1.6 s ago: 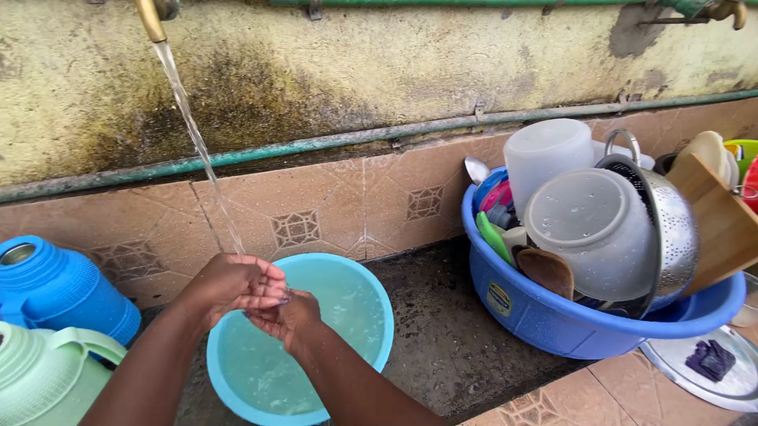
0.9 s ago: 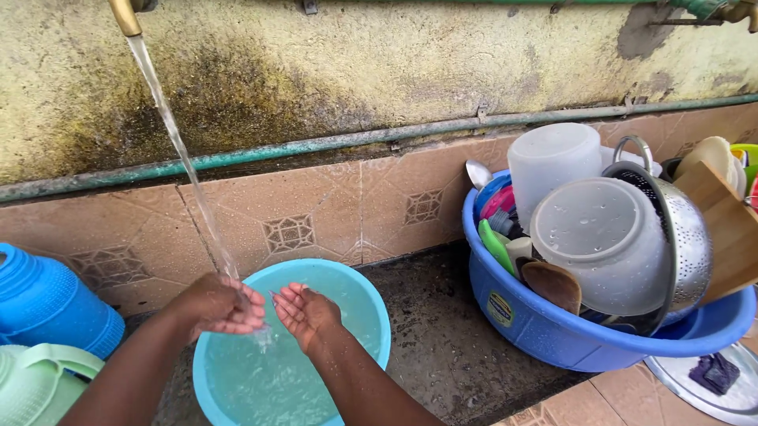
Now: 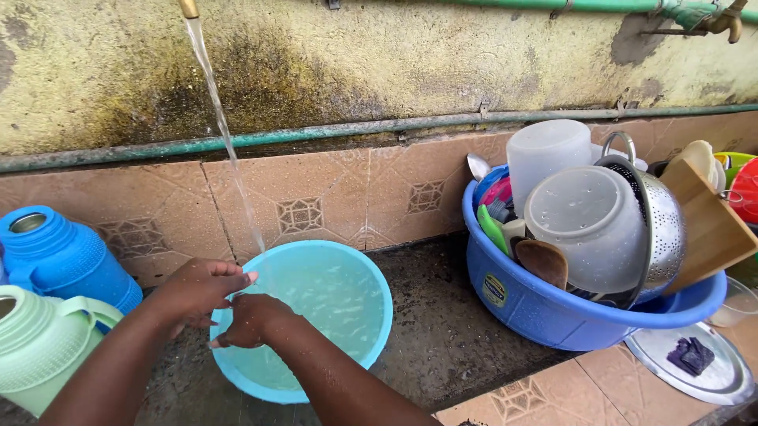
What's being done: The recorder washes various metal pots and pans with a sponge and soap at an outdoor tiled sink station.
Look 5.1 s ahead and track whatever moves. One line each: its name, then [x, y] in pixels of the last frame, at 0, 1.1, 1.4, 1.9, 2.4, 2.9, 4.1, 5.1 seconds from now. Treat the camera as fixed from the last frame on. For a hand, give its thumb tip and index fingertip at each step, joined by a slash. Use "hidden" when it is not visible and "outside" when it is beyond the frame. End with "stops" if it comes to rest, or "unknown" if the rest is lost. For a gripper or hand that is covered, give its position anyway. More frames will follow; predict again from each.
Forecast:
left hand: [252, 278]/[247, 287] outside outside outside outside outside outside unknown
right hand: [217, 349]/[234, 312] outside/[163, 376] outside outside outside outside outside outside

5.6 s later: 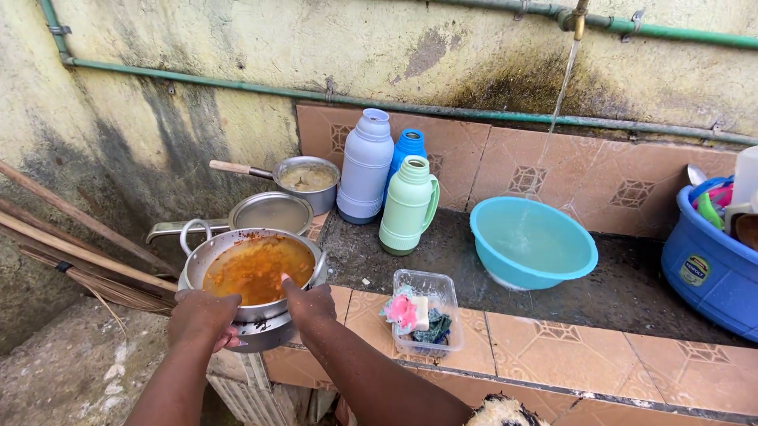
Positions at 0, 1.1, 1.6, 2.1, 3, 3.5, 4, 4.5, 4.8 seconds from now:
two-handled metal wok: [255, 269] [250, 267] [249, 253] [314, 241] [565, 339] [673, 359] [701, 360] [729, 366] [734, 363]
left hand: [236, 296]/[201, 305] [220, 309]/[182, 326] [213, 293]/[202, 292] [278, 286]/[278, 274] [546, 372]/[549, 383] [653, 385]/[651, 394] [676, 380]/[667, 386] [694, 381]/[698, 412] [682, 358]/[672, 382]
right hand: [283, 279]/[316, 290] [291, 278]/[305, 281] [293, 261]/[304, 269] [357, 259]/[361, 265] [630, 381]/[629, 387] [740, 400]/[756, 422] outside outside outside

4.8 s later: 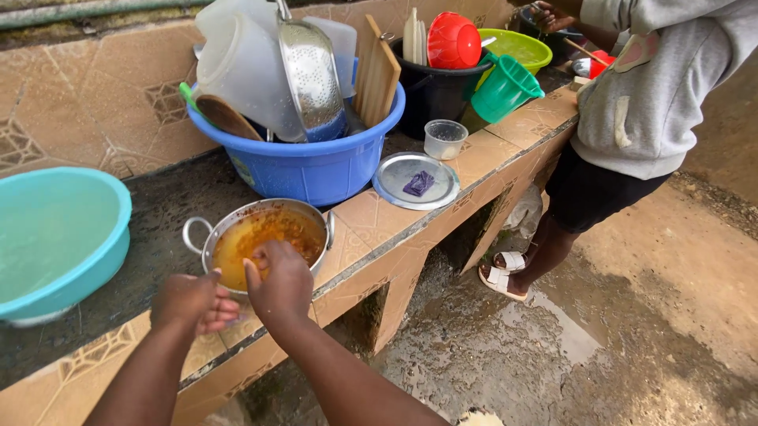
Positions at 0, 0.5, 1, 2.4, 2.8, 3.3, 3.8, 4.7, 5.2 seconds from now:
left hand: [215, 277]/[226, 303] outside unknown
right hand: [248, 264]/[260, 259] outside unknown

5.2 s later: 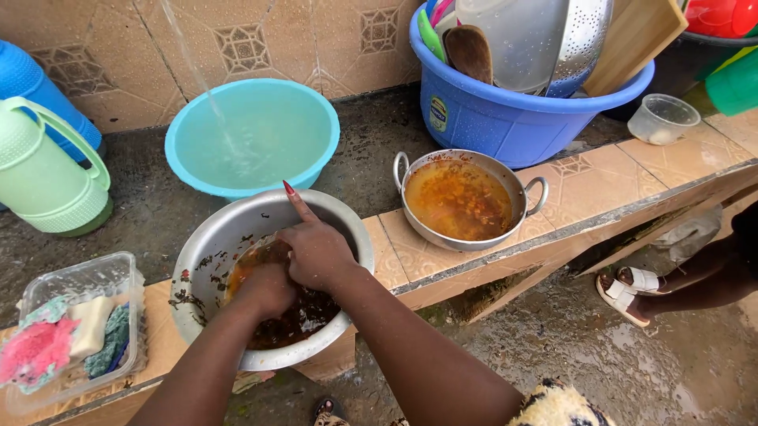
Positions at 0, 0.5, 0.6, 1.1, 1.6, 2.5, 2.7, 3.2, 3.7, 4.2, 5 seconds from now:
wide-rimmed aluminium pot: [271, 278] [274, 277] [271, 279] [275, 278] [269, 279] [258, 280] [255, 285] [253, 283] [257, 279] [268, 274] [252, 266]
left hand: [295, 289]/[300, 288] [294, 288]/[299, 287] [305, 292]/[311, 289] [303, 302]/[310, 277] [313, 291]/[316, 276] [308, 270]/[314, 232] [262, 276]/[265, 266] [274, 269]/[286, 265] [238, 273]/[241, 272] [183, 281]/[183, 260] [225, 293]/[216, 299]
right hand: [299, 256]/[279, 241] [282, 252]/[278, 242] [264, 250]/[274, 240] [267, 235]/[273, 234] [268, 243]/[280, 223] [325, 263]/[324, 221] [320, 263]/[326, 219] [300, 275]/[306, 228] [264, 310]/[269, 269] [219, 325]/[221, 273] [221, 328]/[214, 311]

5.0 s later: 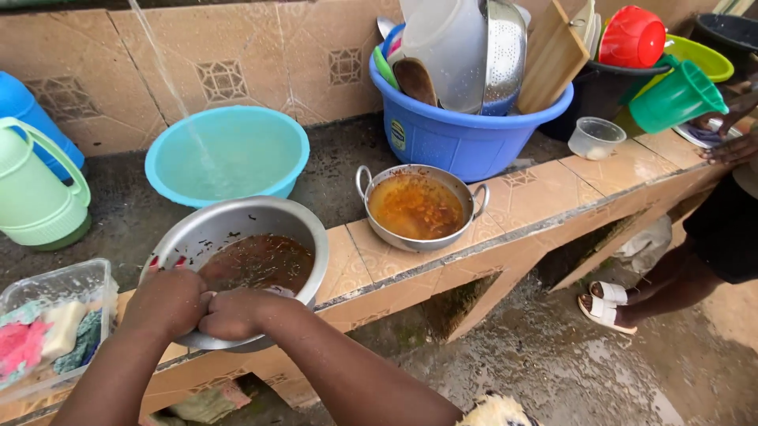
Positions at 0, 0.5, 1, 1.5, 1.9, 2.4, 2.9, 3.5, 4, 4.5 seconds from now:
wide-rimmed aluminium pot: [235, 272] [236, 271] [234, 269] [239, 274] [240, 274] [243, 275] [247, 274] [240, 278] [248, 282] [249, 275]
left hand: [209, 297]/[200, 305] [210, 325]/[193, 332] [221, 320]/[218, 322] [217, 304]/[200, 318] [227, 303]/[227, 323] [215, 241]/[212, 251] [227, 262]/[228, 248] [249, 240]/[253, 216] [249, 300]/[253, 301] [273, 295]/[288, 288]
right hand: [204, 327]/[198, 315] [194, 376]/[226, 348] [206, 379]/[240, 345] [222, 387]/[271, 348] [214, 387]/[248, 343] [201, 361]/[253, 336] [248, 302]/[267, 263] [262, 299]/[274, 260] [281, 248]/[285, 231] [282, 239]/[285, 228]

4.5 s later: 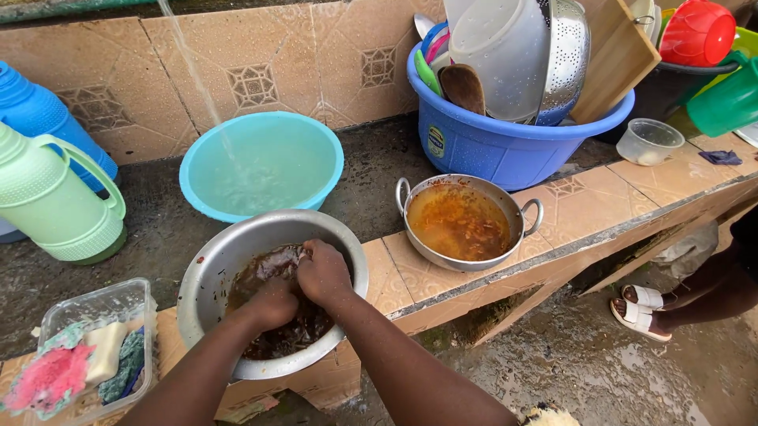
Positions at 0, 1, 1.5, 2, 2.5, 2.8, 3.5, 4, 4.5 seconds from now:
wide-rimmed aluminium pot: [272, 293] [275, 293] [276, 292] [272, 286] [277, 295] [316, 323] outside outside outside
left hand: [297, 313]/[311, 304] [277, 273]/[281, 284] [260, 320]/[273, 305] [234, 312]/[168, 310] [237, 349]/[211, 324] [271, 388]/[246, 348] outside outside outside
right hand: [306, 257]/[308, 244] [295, 268]/[289, 263] [302, 322]/[288, 316] [258, 329]/[235, 298] [308, 379]/[299, 376] outside outside outside outside

